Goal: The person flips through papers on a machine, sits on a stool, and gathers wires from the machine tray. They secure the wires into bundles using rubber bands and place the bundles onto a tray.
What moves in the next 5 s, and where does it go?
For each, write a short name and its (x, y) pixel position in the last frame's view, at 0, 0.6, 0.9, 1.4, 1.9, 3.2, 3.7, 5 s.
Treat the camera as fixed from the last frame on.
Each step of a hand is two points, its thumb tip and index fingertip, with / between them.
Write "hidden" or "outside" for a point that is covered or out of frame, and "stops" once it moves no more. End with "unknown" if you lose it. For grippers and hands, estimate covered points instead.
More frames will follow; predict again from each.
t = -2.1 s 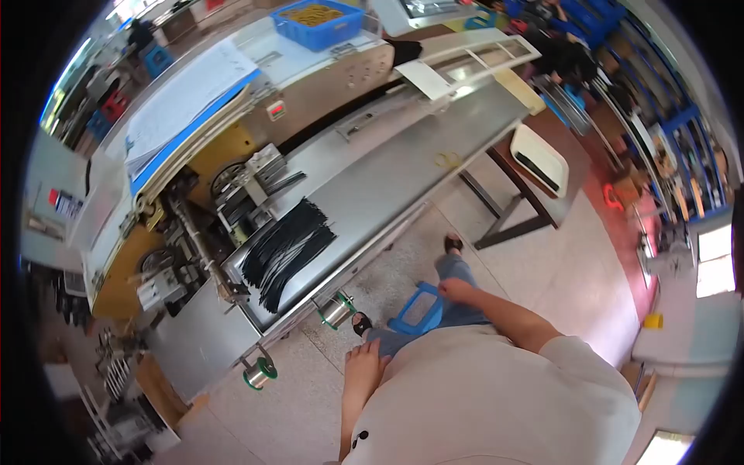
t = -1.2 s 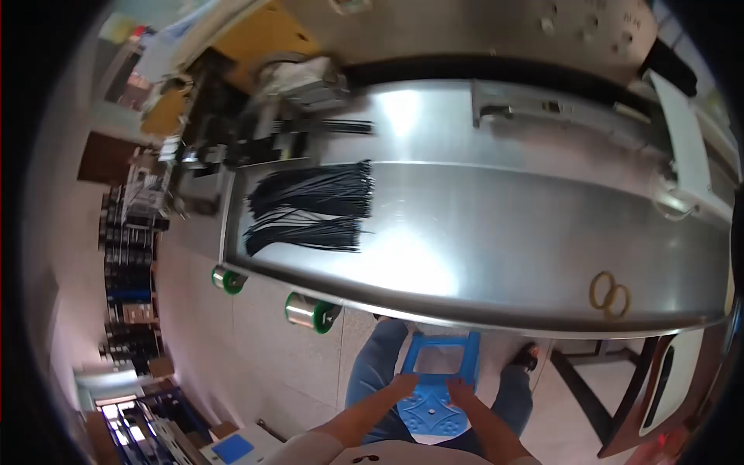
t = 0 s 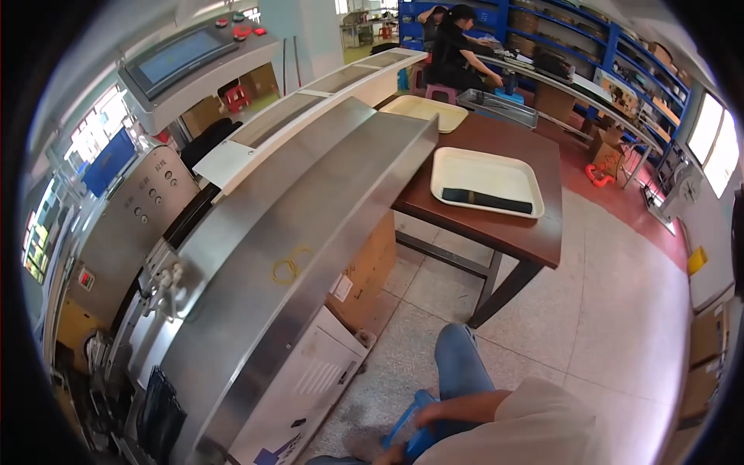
blue plastic stool: (414, 428) (424, 446) (426, 439) (428, 432) (430, 417) stops
left hand: (408, 459)/(403, 443) (421, 457)/(406, 452) (417, 446)/(412, 443) (419, 435)/(415, 436) (419, 436)/(410, 431) (424, 440)/(410, 435) stops

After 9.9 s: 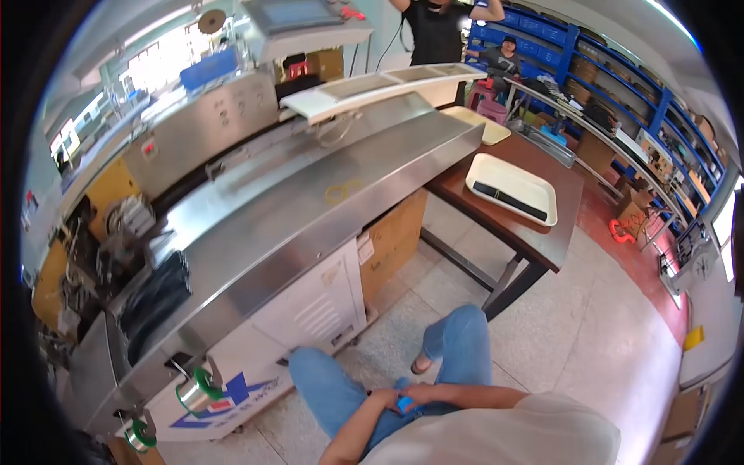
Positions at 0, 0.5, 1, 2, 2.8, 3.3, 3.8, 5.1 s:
blue plastic stool: (405, 402) (415, 398) (353, 428) stops
thick bundle of black wires: (156, 300) (156, 300) (156, 300) (149, 299) (158, 301) (162, 306) (154, 286) (412, 370)
left hand: (398, 415)/(396, 399) (401, 406)/(399, 397) (402, 407)/(398, 404) (405, 401)/(400, 395) (408, 404)/(401, 399) (406, 404)/(399, 399) (401, 401)/(397, 399) (407, 344)/(423, 341)
right hand: (407, 413)/(400, 397) (391, 414)/(392, 404) (175, 323)/(146, 298) (149, 303)/(136, 288) (160, 300)/(152, 290) (165, 304)/(165, 299) (160, 286)/(156, 280) (405, 308)/(394, 302)

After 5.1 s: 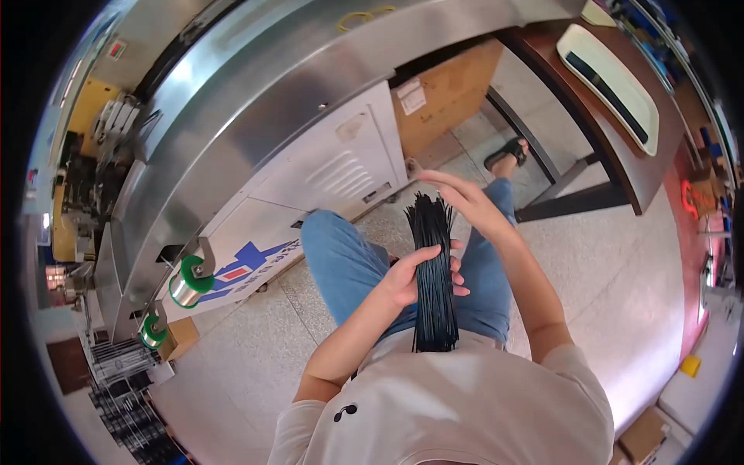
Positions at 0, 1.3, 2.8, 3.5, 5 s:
thick bundle of black wires: (434, 274) (432, 277) (313, 300) (407, 267) (416, 271)
thin bunch of black wires: hidden hidden (123, 205) (410, 223) hidden
left hand: (432, 245)/(456, 244) (446, 269)/(467, 268) (303, 272)/(311, 272) (400, 233)/(416, 220) (432, 257)/(449, 253)
right hand: (441, 194)/(428, 179) (438, 192)/(424, 188) (132, 193)/(144, 190) (441, 259)/(436, 241) (432, 197)/(419, 192)

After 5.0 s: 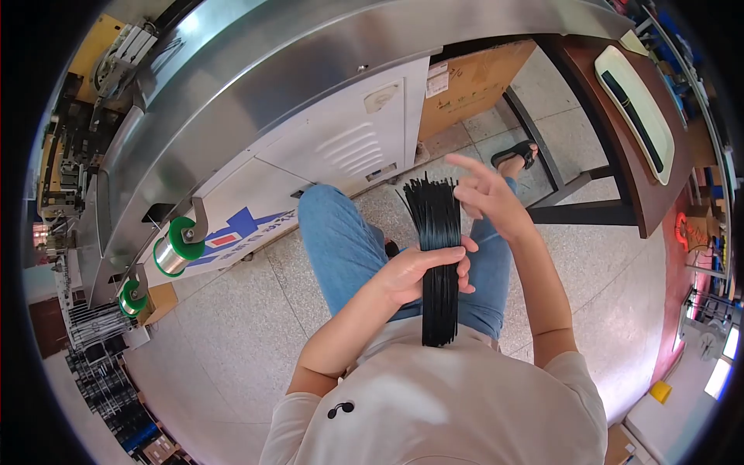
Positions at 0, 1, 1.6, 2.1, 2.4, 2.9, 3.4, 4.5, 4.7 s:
thick bundle of black wires: (438, 260) (443, 278) (254, 190) hidden (120, 41) (129, 35) (120, 31) (385, 221) (377, 227)
left hand: (459, 248)/(474, 245) (472, 284)/(481, 283) (294, 298)/(312, 282) unknown
right hand: (463, 185)/(449, 177) (461, 146)/(417, 176) (323, 305)/(278, 219) (117, 108)/(125, 100) (146, 93)/(153, 92) (150, 86)/(162, 83) (147, 81)/(160, 77) (377, 274)/(385, 278) (374, 267)/(384, 271)

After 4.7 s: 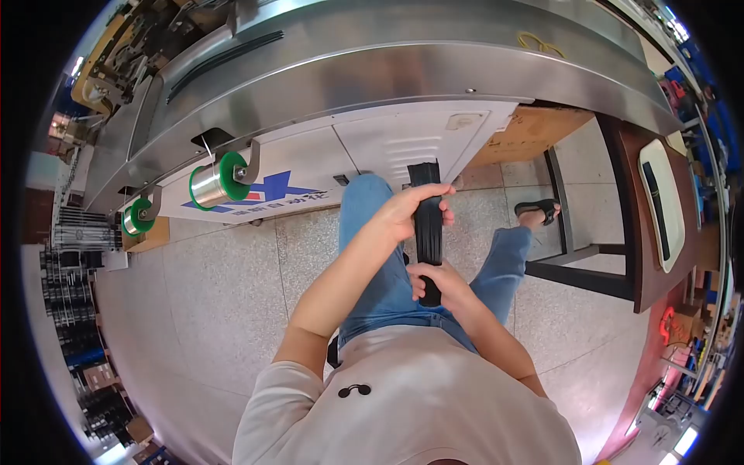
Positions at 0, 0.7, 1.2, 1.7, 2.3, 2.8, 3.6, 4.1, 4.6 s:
thick bundle of black wires: (428, 232) (408, 195) (412, 211) (456, 255) (451, 250) (448, 252) (449, 257) (435, 244) (413, 209)
left hand: (445, 185)/(451, 191) (419, 149)/(425, 157) (419, 166)/(417, 175) (468, 219)/(472, 225) (467, 214)/(469, 216) (464, 219)/(463, 221) (460, 249)/(475, 247) (440, 206)/(447, 213) (427, 163)/(432, 169)
right hand: (411, 268)/(419, 274) (396, 226)/(404, 234) (397, 245)/(405, 258) (431, 284)/(438, 295) (427, 282)/(437, 291) (429, 280)/(437, 289) (425, 291)/(436, 298) (419, 276)/(430, 286) (401, 241)/(410, 250)

